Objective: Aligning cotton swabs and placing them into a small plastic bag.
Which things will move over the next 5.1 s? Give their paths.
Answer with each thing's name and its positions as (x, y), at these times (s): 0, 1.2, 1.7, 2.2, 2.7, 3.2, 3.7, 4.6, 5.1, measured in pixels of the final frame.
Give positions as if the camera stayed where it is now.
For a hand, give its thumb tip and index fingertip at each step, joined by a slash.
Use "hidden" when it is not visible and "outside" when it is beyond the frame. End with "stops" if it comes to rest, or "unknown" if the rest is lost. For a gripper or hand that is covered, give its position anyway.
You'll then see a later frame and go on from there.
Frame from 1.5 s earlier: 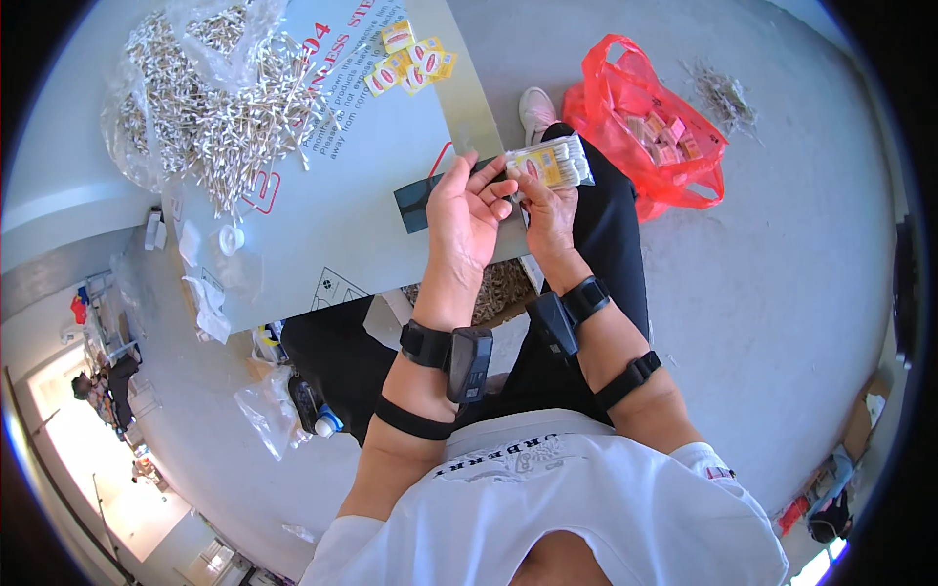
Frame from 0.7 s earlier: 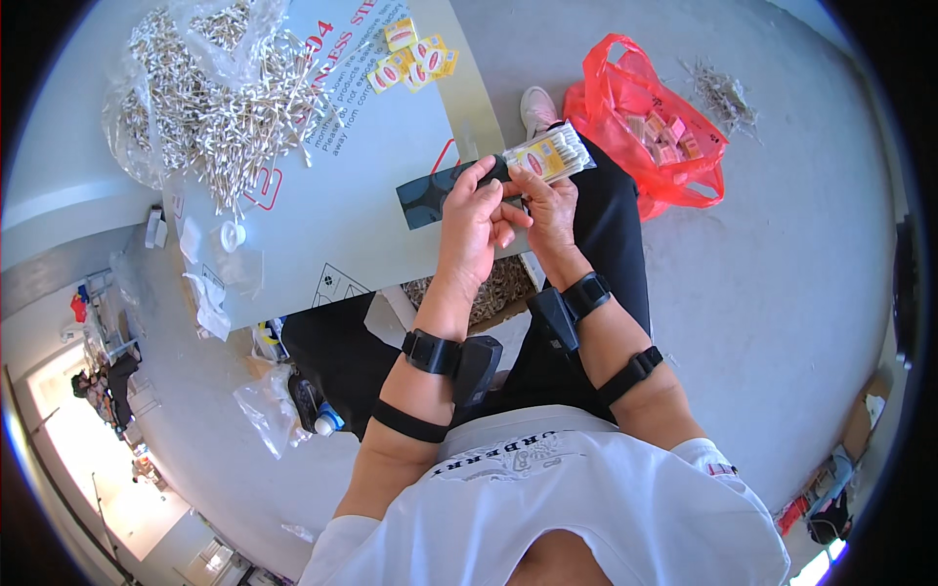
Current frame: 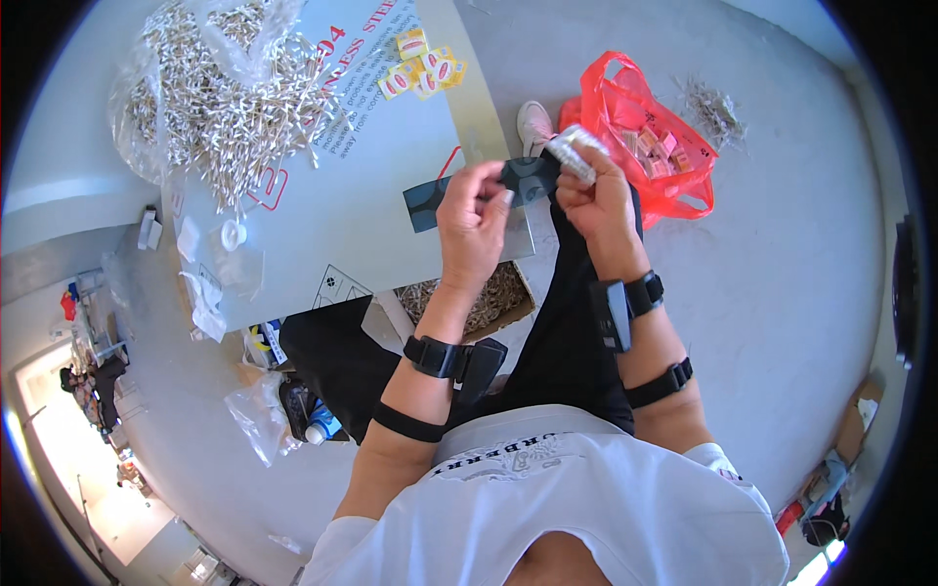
clear bag of cotton swabs with yellow label: (576, 154) (463, 222) (458, 228) (465, 225) (465, 224) (463, 226) (464, 227) (467, 233) (458, 226)
left hand: (502, 192)/(498, 171) (453, 235)/(449, 228) (448, 234)/(441, 230) (463, 225)/(456, 215) (467, 224)/(459, 214) (459, 230)/(451, 220) (453, 232)/(446, 227) (451, 239)/(441, 239) (441, 222)/(427, 227)
right hand: (578, 143)/(575, 148) (483, 229)/(476, 218) (477, 235)/(479, 225) (477, 232)/(482, 227) (477, 231)/(482, 226) (481, 225)/(484, 219) (479, 225)/(485, 216) (487, 239)/(493, 231) (479, 226)/(494, 217)

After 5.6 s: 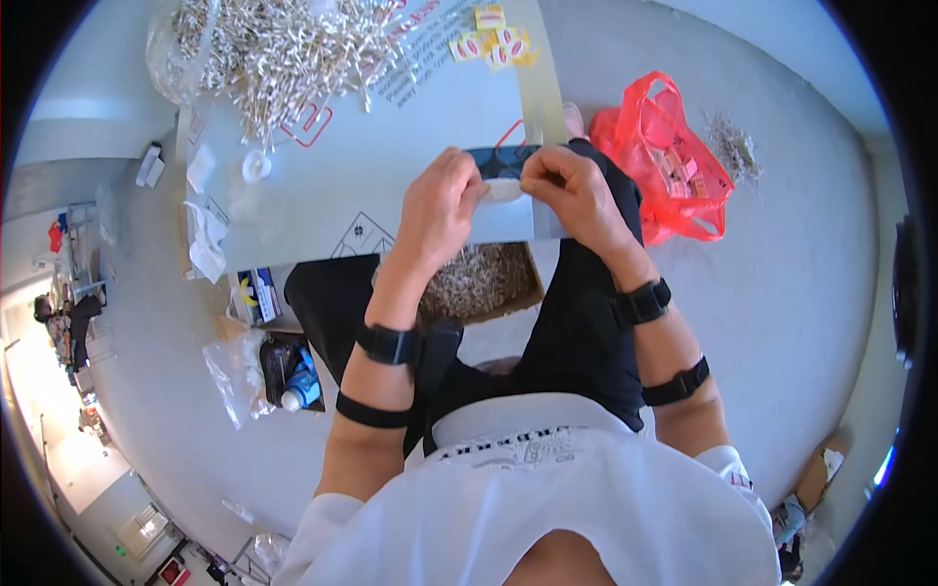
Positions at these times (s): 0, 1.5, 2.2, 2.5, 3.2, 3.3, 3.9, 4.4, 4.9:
left hand: (484, 185)/(468, 186) (491, 192)/(483, 187) (492, 187)/(486, 182) (490, 185)/(486, 179) (480, 195)/(482, 189) (483, 194)/(484, 188) (480, 183)/(479, 180) stops
right hand: (522, 192)/(534, 187) (522, 192)/(524, 176) (525, 182)/(527, 176) (512, 187)/(515, 178) (510, 197)/(519, 189) (507, 200)/(519, 191) (511, 185)/(520, 179) stops

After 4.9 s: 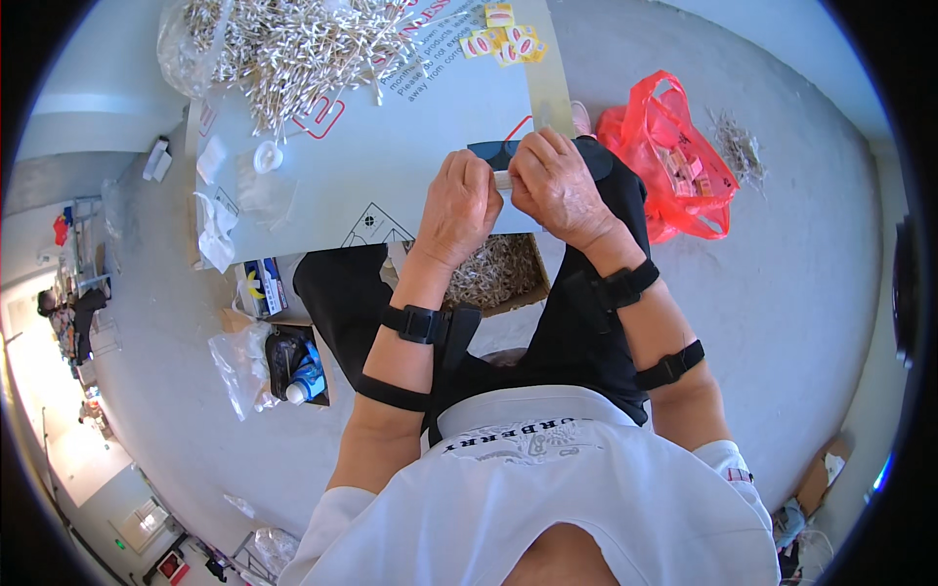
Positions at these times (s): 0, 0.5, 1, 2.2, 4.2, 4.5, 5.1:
clear bag of cotton swabs with yellow label: (501, 180) (511, 188) (526, 192) (526, 213) (539, 234) (531, 236) (545, 242)
left hand: (488, 180)/(484, 177) (491, 206)/(490, 198) (539, 222)/(512, 163) (561, 233)/(548, 196) (572, 263)/(566, 215) (550, 253)/(549, 221) (545, 255)/(549, 236)
right hand: (522, 176)/(524, 170) (564, 170)/(553, 197) (527, 217)/(518, 192) (524, 232)/(517, 202) (548, 238)/(546, 209) (574, 241)/(575, 209) (581, 236)/(595, 236)

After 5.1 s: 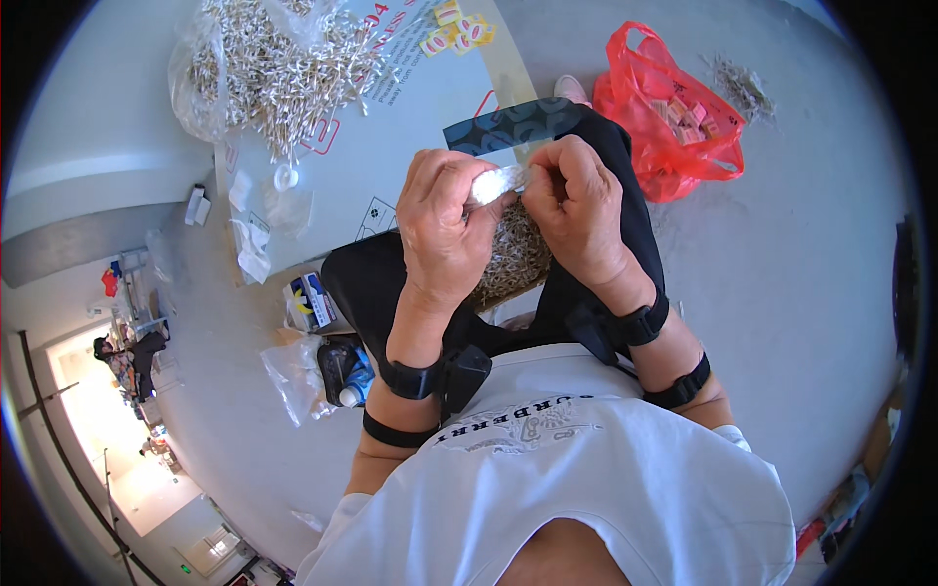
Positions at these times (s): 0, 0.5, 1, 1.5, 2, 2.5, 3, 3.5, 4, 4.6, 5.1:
clear bag of cotton swabs with yellow label: (495, 185) (480, 181) (483, 181) (487, 183) (489, 185) (487, 184) (488, 175) (484, 168) (491, 157) stops
left hand: (503, 198)/(491, 175) (494, 186)/(478, 169) (501, 193)/(483, 173) (503, 188)/(495, 167) (504, 188)/(495, 166) (506, 189)/(494, 165) (507, 190)/(495, 161) (493, 185)/(496, 156) (501, 172)/(498, 141) (514, 175)/(508, 151) (514, 177)/(509, 150)
right hand: (534, 174)/(541, 168) (555, 159)/(547, 155) (527, 186)/(526, 165) (541, 176)/(536, 158) (533, 181)/(530, 159) (533, 177)/(532, 167) (531, 182)/(528, 182) (522, 174)/(518, 163) (500, 177)/(514, 166) (533, 154)/(519, 151) (533, 153)/(521, 149)

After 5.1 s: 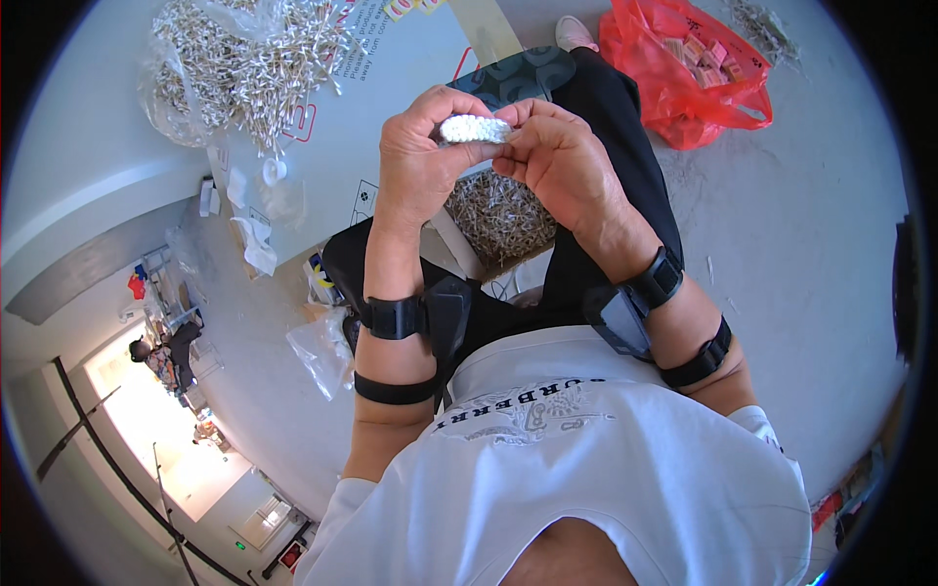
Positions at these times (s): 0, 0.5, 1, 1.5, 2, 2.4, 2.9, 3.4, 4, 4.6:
clear bag of cotton swabs with yellow label: (475, 132) (473, 132) (470, 133) (478, 142) (492, 114) (469, 118) (446, 113) (452, 115) (481, 123) (454, 146)
left hand: (498, 149)/(487, 120) (497, 147)/(487, 123) (490, 145)/(484, 117) (494, 130)/(490, 93) (436, 116)/(442, 125) (444, 119)/(452, 120) (419, 114)/(434, 111) (419, 112)/(432, 108) (455, 115)/(457, 110) (457, 146)/(455, 154)
right hand: (516, 119)/(502, 116) (509, 131)/(503, 122) (515, 129)/(513, 120) (500, 117)/(497, 118) (532, 102)/(524, 113) (541, 105)/(524, 114) (520, 134)/(522, 142) (496, 131)/(502, 136) (513, 102)/(503, 102) (504, 143)/(512, 129)

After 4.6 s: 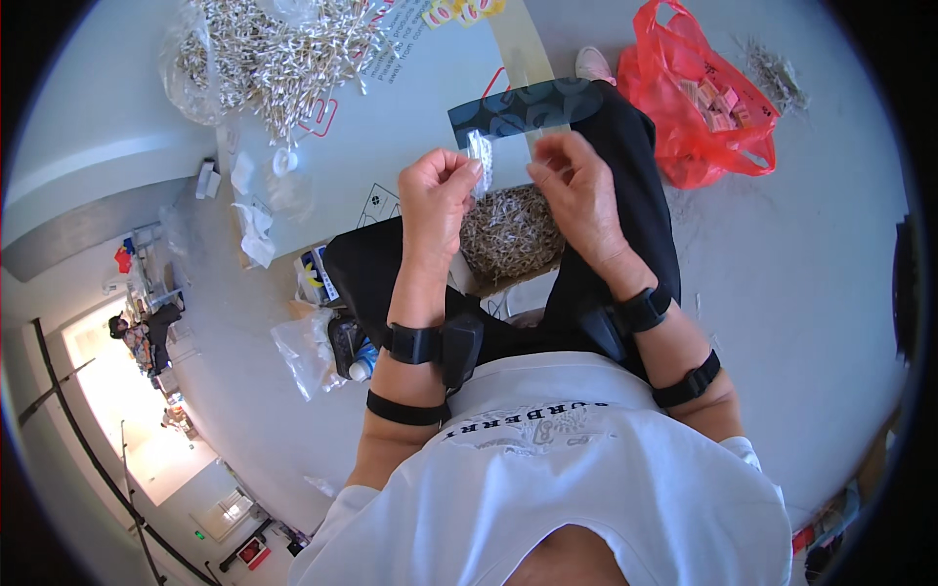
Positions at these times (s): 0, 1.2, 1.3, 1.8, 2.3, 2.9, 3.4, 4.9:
clear bag of cotton swabs with yellow label: (479, 161) (498, 163) (498, 164) (483, 156) stops
left hand: (483, 161)/(479, 169) (501, 167)/(497, 174) (494, 162)/(494, 172) (481, 157)/(481, 168) (483, 165)/(484, 165) (475, 158)/(478, 165) (474, 158)/(477, 163) (480, 154)/(482, 155)
right hand: (528, 165)/(537, 152) (506, 157)/(514, 161) (503, 162)/(511, 165) (492, 170)/(503, 169) (493, 155)/(510, 160) (489, 171)/(498, 164) (489, 165)/(501, 166) (496, 157)/(501, 156)

